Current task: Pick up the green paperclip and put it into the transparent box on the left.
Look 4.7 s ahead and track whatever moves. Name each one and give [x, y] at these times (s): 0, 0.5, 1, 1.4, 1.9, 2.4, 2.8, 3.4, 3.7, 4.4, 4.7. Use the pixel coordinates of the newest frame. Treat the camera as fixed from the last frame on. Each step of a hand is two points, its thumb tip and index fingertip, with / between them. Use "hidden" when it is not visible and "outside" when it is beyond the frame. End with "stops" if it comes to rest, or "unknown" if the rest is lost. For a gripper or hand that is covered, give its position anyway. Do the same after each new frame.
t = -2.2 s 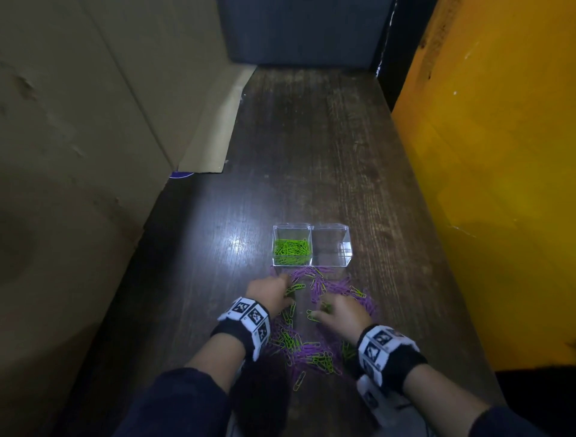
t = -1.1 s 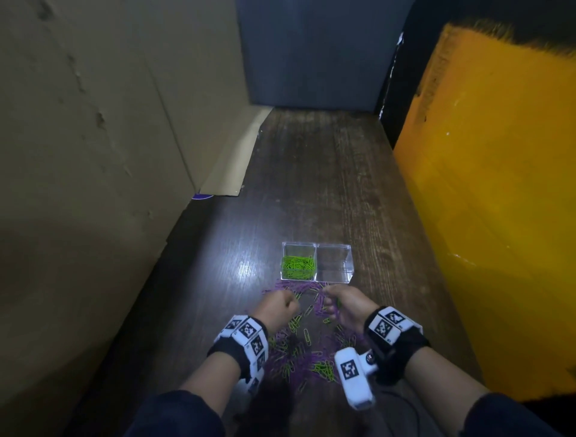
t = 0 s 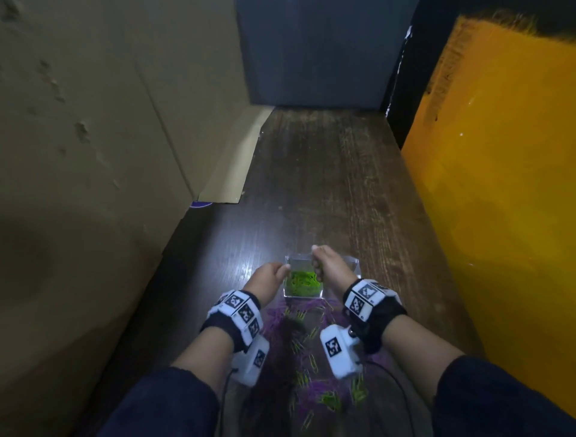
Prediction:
pile of purple and green paperclips: [313, 359] [313, 359] [321, 362] [315, 358] [304, 355] [293, 359] stops
left hand: [289, 265]/[291, 278] [294, 254]/[305, 259] [279, 335]/[278, 311] [287, 361]/[290, 339] [284, 370]/[285, 354] [260, 398]/[257, 385] [257, 375]/[257, 361] [255, 402]/[249, 389] [256, 398]/[251, 391] [227, 381]/[241, 390] [261, 399]/[254, 404]
right hand: [313, 248]/[313, 258] [319, 242]/[306, 248] [369, 338]/[371, 321] [340, 364]/[331, 338] [326, 373]/[322, 361] [328, 352]/[323, 338] [328, 345]/[330, 338] [327, 395]/[333, 378] [323, 394]/[327, 373] [351, 370]/[349, 382] [349, 394]/[351, 406]

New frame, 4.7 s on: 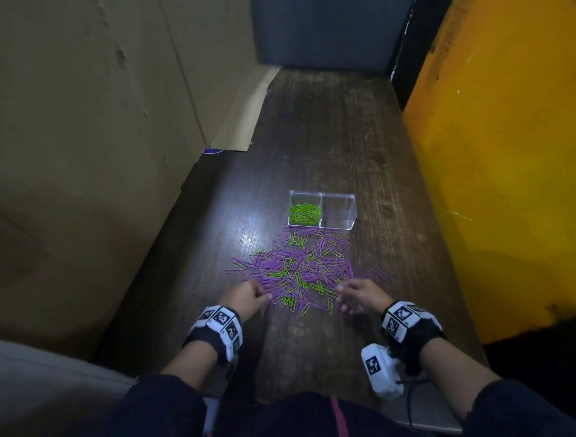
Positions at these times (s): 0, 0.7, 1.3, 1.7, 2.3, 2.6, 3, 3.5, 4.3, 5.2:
left hand: [268, 293]/[262, 296] [263, 289]/[256, 284] [250, 277]/[246, 283] [226, 277]/[239, 279] [238, 270]/[230, 287] [248, 289]/[244, 292] [245, 281]/[252, 276] [282, 287]/[274, 282] [280, 266]/[274, 263] [241, 256]/[250, 256]
right hand: [339, 290]/[340, 295] [337, 283]/[349, 297] [336, 284]/[341, 284] [338, 273]/[341, 272] [330, 269]/[328, 272] [327, 287]/[329, 286] [334, 282]/[331, 277] [320, 287]/[324, 291] [313, 286]/[316, 285] [297, 283]/[288, 272]

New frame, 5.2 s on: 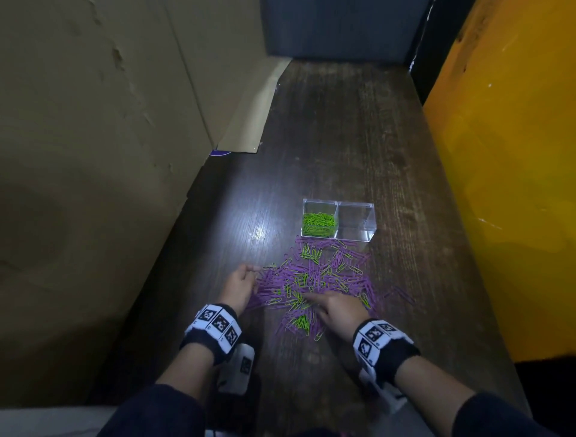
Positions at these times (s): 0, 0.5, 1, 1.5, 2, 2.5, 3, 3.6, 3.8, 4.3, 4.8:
bunch of green paperclips: hidden hidden [300, 308] [305, 306] [299, 305] [293, 305] [273, 271] [288, 270] [284, 271] hidden hidden
bunch of green paperclips: hidden hidden hidden hidden hidden hidden [318, 267] [342, 284] [346, 293] hidden hidden
left hand: [251, 272]/[261, 274] [299, 310]/[294, 300] [278, 293]/[275, 284] [305, 309]/[299, 295] [304, 315]/[289, 295] [288, 305]/[283, 294] [274, 275]/[277, 273] [292, 269]/[298, 276] [284, 267]/[293, 267] [274, 260]/[277, 274] [250, 312]/[241, 317]
right hand: [312, 304]/[301, 290] [318, 313]/[310, 303] [337, 303]/[334, 296] [321, 312]/[325, 306] [317, 315]/[311, 294] [300, 301]/[300, 287] [317, 271]/[324, 278] [332, 273]/[339, 285] [330, 277]/[327, 283] [312, 314]/[313, 310] [322, 289]/[316, 288]

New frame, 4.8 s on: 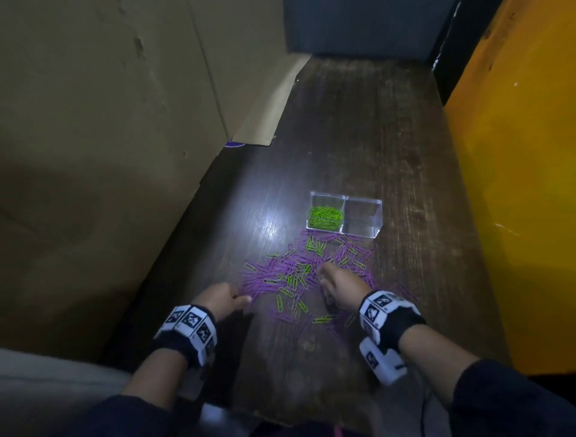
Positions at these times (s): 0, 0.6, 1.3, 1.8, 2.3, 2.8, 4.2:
bunch of green paperclips: hidden hidden hidden [274, 276] [274, 241] hidden hidden
left hand: [251, 297]/[242, 301] [254, 322]/[245, 326] [284, 292]/[284, 288] [284, 281]/[282, 283] [276, 242]/[286, 246] [311, 242]/[314, 233] [298, 227]/[294, 237]
right hand: [322, 280]/[318, 278] [304, 301]/[309, 308] [303, 261]/[309, 264] [329, 255]/[330, 260] [334, 234]/[337, 242] [323, 243]/[327, 248] [323, 286]/[332, 278]

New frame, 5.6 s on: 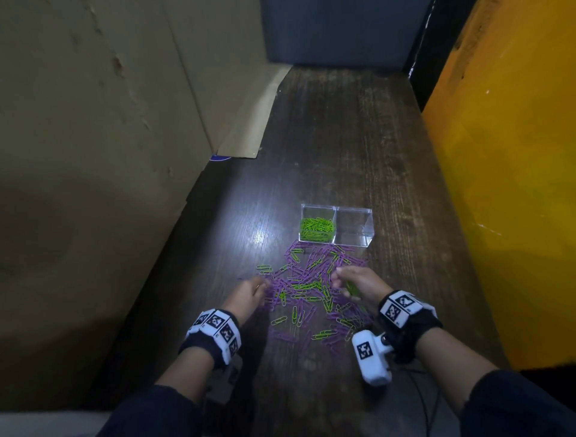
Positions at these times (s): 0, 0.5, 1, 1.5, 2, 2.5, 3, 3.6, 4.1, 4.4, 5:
bunch of green paperclips: hidden hidden hidden [302, 216] [312, 221] hidden hidden hidden hidden hidden hidden
bunch of green paperclips: [351, 288] [345, 261] [340, 236] [335, 213] hidden hidden hidden hidden hidden hidden hidden
left hand: [264, 284]/[273, 286] [282, 322]/[276, 314] [280, 284]/[276, 285] [301, 212]/[301, 223] [317, 205]/[319, 205] [316, 223]/[309, 221] [313, 221]/[314, 222] [322, 218]/[317, 215] [272, 271]/[271, 266] [307, 273]/[302, 262] [303, 287]/[301, 275]
right hand: [336, 268]/[335, 278] [313, 298]/[316, 301] [326, 266]/[320, 272] [326, 204]/[325, 205] [346, 210]/[345, 212] [343, 297]/[339, 287] [342, 316]/[338, 290] [350, 279]/[344, 266] [350, 283]/[338, 266] [327, 269]/[336, 269] [325, 284]/[323, 276]

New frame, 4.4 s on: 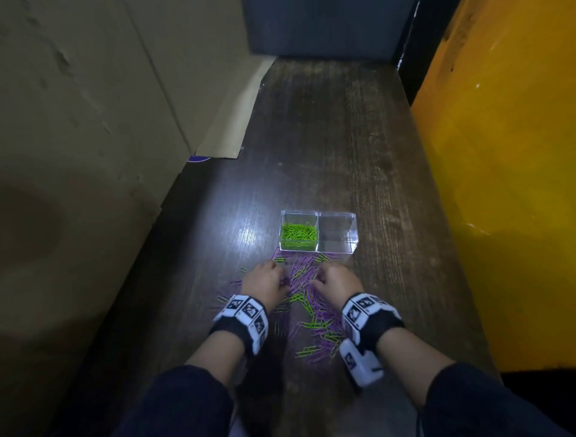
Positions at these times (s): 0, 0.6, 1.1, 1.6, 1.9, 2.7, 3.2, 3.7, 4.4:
left hand: [290, 284]/[285, 272] [285, 299]/[284, 286] [275, 294]/[275, 296] [268, 302]/[264, 304] [264, 310]/[262, 302] [245, 287]/[241, 303] [270, 301]/[281, 303] [287, 319]/[286, 308] [275, 300]/[272, 297]
right hand: [311, 279]/[320, 279] [308, 296]/[307, 287] [298, 287]/[297, 289] [306, 307]/[320, 320] [304, 352]/[308, 337] [322, 290]/[327, 297] [321, 296]/[326, 304] [339, 316]/[351, 305] [354, 300]/[362, 318]

